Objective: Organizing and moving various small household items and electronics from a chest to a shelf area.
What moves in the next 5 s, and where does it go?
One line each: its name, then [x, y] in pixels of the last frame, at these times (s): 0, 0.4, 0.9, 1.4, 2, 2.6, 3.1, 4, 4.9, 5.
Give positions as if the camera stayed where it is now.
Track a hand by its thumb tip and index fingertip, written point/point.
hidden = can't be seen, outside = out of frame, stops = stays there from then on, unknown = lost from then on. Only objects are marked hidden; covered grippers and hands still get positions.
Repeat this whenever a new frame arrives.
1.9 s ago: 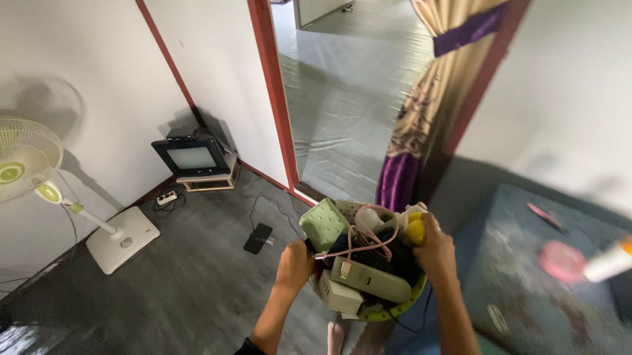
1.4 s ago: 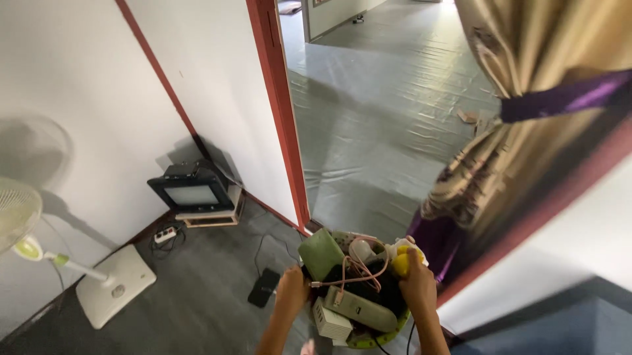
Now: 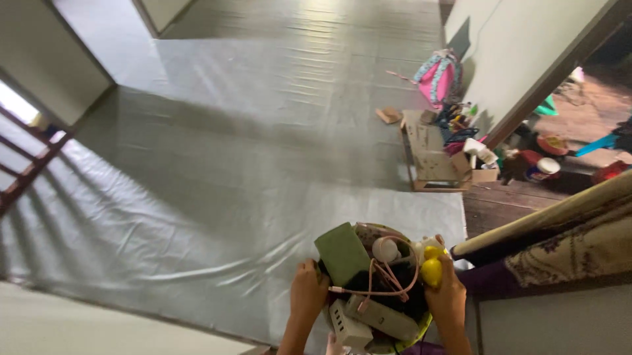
green basket of chargers and cables: [373, 288] [379, 211] [418, 148] [441, 114] [429, 116] [398, 151] [394, 164] [404, 163] stops
yellow bottle: [432, 270] [440, 142] [495, 46] outside [488, 15] [440, 90] [429, 121] [433, 135] [466, 62] [466, 62]
left hand: [323, 274]/[315, 268] [339, 189]/[332, 187] [382, 123]/[376, 119] [409, 85]/[404, 83] [407, 94]/[405, 92] [387, 133]/[388, 131] [387, 146]/[390, 145] [405, 136]/[410, 128] [430, 104]/[437, 93] [434, 100]/[441, 89]
right hand: [431, 282]/[441, 255] [428, 209]/[442, 189] [465, 144]/[484, 126] [492, 106]/[509, 87] [465, 111]/[478, 98] [420, 151]/[433, 147] [409, 166]/[421, 168] [414, 175]/[420, 182] [440, 127]/[456, 125] [445, 121]/[461, 118]

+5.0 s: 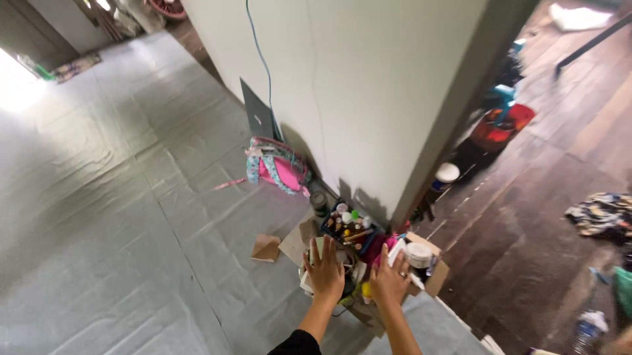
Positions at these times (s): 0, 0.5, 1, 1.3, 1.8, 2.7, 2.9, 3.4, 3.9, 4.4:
left hand: [340, 260]/[331, 237] [392, 269]/[381, 236] [429, 248]/[424, 205] [484, 261]/[502, 221] outside outside outside unknown
right hand: [374, 264]/[387, 243] [417, 273]/[436, 247] [461, 257]/[482, 233] [524, 285]/[561, 267] outside outside unknown

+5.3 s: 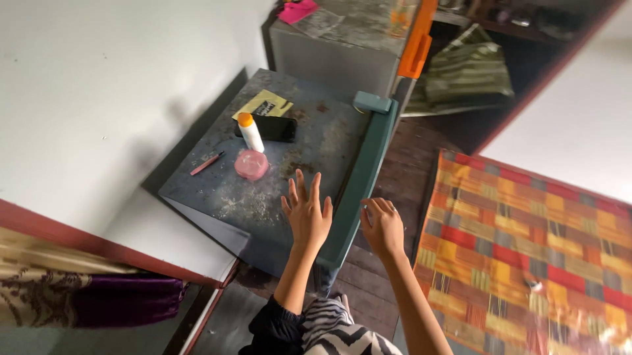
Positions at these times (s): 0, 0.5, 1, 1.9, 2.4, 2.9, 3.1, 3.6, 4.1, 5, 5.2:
round pink container: [251, 165] [251, 165] [255, 159] [266, 158] [267, 159] [266, 157] [265, 156] [266, 156] [265, 159] [271, 151] [278, 150]
black smartphone: [270, 128] [270, 128] [270, 128] [252, 119] [255, 110] [254, 111] [253, 111] [280, 111] [309, 139] [317, 143] [324, 134]
yellow-green patterned booklet: [263, 106] [263, 106] [263, 106] [263, 106] [263, 106] [253, 105] [253, 107] [279, 111] [306, 139] [311, 148] [307, 153]
left hand: [328, 200]/[317, 175] [272, 173]/[246, 157] [268, 169]/[241, 143] [278, 162]/[254, 142] [277, 158]/[253, 141] [278, 151]/[254, 140] [279, 152]/[256, 140] [279, 154]/[258, 144] [282, 163]/[255, 151] [286, 151]/[267, 137] [294, 149]/[274, 136]
right hand: [363, 209]/[363, 202] [332, 157]/[329, 150] [303, 132]/[297, 123] [268, 136]/[249, 103] [274, 119]/[240, 100] [279, 119]/[233, 108] [276, 118]/[228, 109] [300, 117]/[257, 105] [331, 144]/[286, 125] [331, 151]/[302, 125] [339, 144]/[312, 112]

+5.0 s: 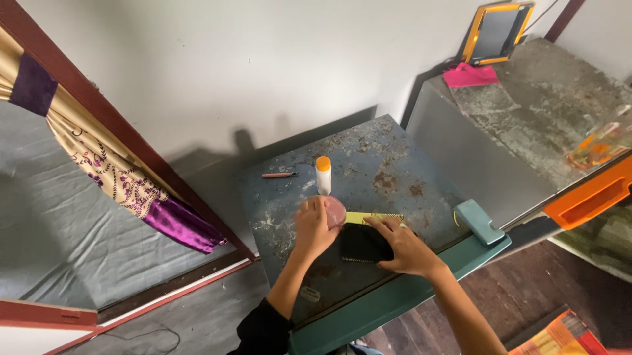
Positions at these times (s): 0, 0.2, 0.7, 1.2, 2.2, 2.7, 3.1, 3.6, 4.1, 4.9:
round pink container: [331, 212] [337, 215] [371, 239] stops
white bottle with orange cap: [324, 175] [324, 175] [324, 175] [324, 175] [325, 171] [326, 190] [323, 211] stops
black smartphone: [371, 244] [386, 240] [420, 229] [429, 210] [428, 218] stops
small metal hair clip: [310, 294] [310, 294] [310, 294] [310, 294] [310, 294] [310, 294] [310, 294] [305, 292] [304, 298] [396, 248]
left hand: [339, 225]/[328, 203] [347, 230]/[334, 206] [370, 256]/[370, 226] [373, 241]/[368, 217] [337, 178]/[317, 174] [332, 201]/[319, 188] [331, 221]/[318, 209] [304, 251]/[291, 229] [293, 267]/[285, 248] [301, 219]/[300, 216]
right hand: [378, 264]/[366, 217] [393, 263]/[386, 211] [421, 254]/[431, 202] [417, 227]/[446, 196] [381, 207]/[389, 186] [401, 217]/[393, 192] [355, 233]/[353, 225] [306, 302]/[316, 288] [315, 294]/[316, 289] [397, 244]/[405, 239]

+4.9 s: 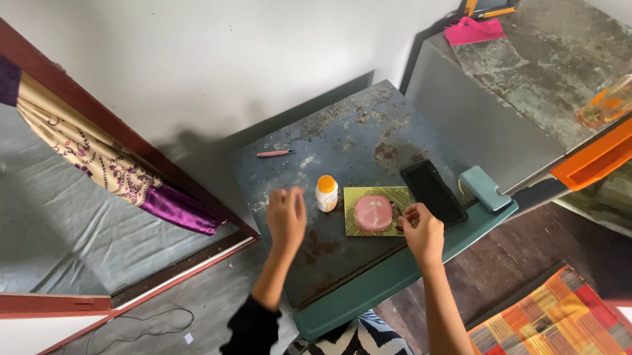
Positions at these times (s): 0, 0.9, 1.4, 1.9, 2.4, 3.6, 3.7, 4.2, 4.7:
round pink container: [373, 213] [373, 213] [373, 213] [373, 213] [373, 213] [371, 210] [370, 210] [365, 211] [328, 210]
white bottle with orange cap: [327, 193] [327, 193] [327, 193] [327, 193] [324, 190] [347, 201] [347, 201] [344, 199] [301, 210]
yellow-green patterned booklet: [378, 211] [378, 211] [378, 211] [378, 211] [378, 211] [376, 210] [376, 211] [370, 210] [332, 208]
pink cosmetic pencil: [275, 153] [297, 131] [341, 163] [385, 196] [375, 194] [373, 195] [373, 195] [372, 194] [329, 193]
left hand: [300, 197]/[300, 193] [295, 136]/[290, 134] [393, 186]/[381, 176] [378, 184]/[379, 177] [336, 199]/[316, 179] [357, 210]/[344, 195] [357, 210]/[343, 194] [352, 210]/[338, 196] [312, 217]/[293, 207]
right hand: [400, 217]/[408, 211] [388, 178]/[393, 172] [421, 187]/[424, 182] [419, 197]/[420, 191] [411, 208]/[413, 199] [401, 204]/[407, 213] [401, 204]/[407, 213] [396, 206]/[398, 205] [358, 201]/[356, 199]

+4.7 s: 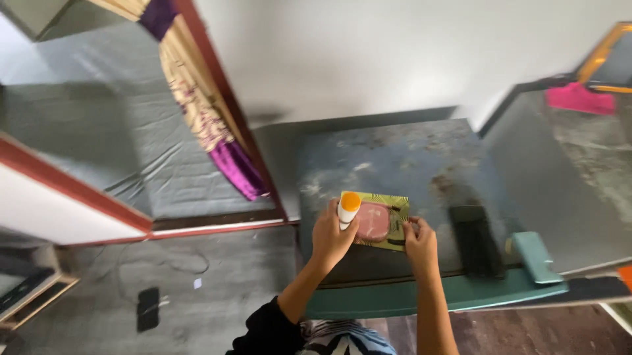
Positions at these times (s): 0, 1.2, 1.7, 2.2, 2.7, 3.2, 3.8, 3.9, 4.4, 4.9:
round pink container: [372, 221] [152, 191] [132, 134] [108, 72] [135, 39] [186, 11] [232, 23] [233, 24] [240, 22] [242, 21]
white bottle with orange cap: [349, 209] [127, 191] [107, 133] [88, 69] [117, 29] outside outside outside outside outside
yellow-green patterned booklet: [376, 221] [160, 191] [139, 137] [116, 78] [144, 45] [193, 18] [237, 30] [239, 30] [244, 28] [246, 27]
pink cosmetic pencil: [380, 205] hidden [131, 123] [137, 72] [141, 31] [192, 5] [239, 20] [241, 20] [246, 19] hidden
left hand: [357, 219]/[344, 203] [127, 197]/[107, 189] [107, 136]/[91, 128] [87, 71]/[75, 61] [114, 27]/[108, 20] outside outside outside outside outside
right hand: [405, 224]/[403, 222] [182, 181]/[184, 175] [160, 126]/[162, 120] [131, 68]/[134, 66] [159, 42]/[165, 43] [208, 19]/[212, 17] [241, 22]/[246, 21] [243, 22]/[248, 22] [250, 23]/[255, 20] [247, 23]/[253, 23]

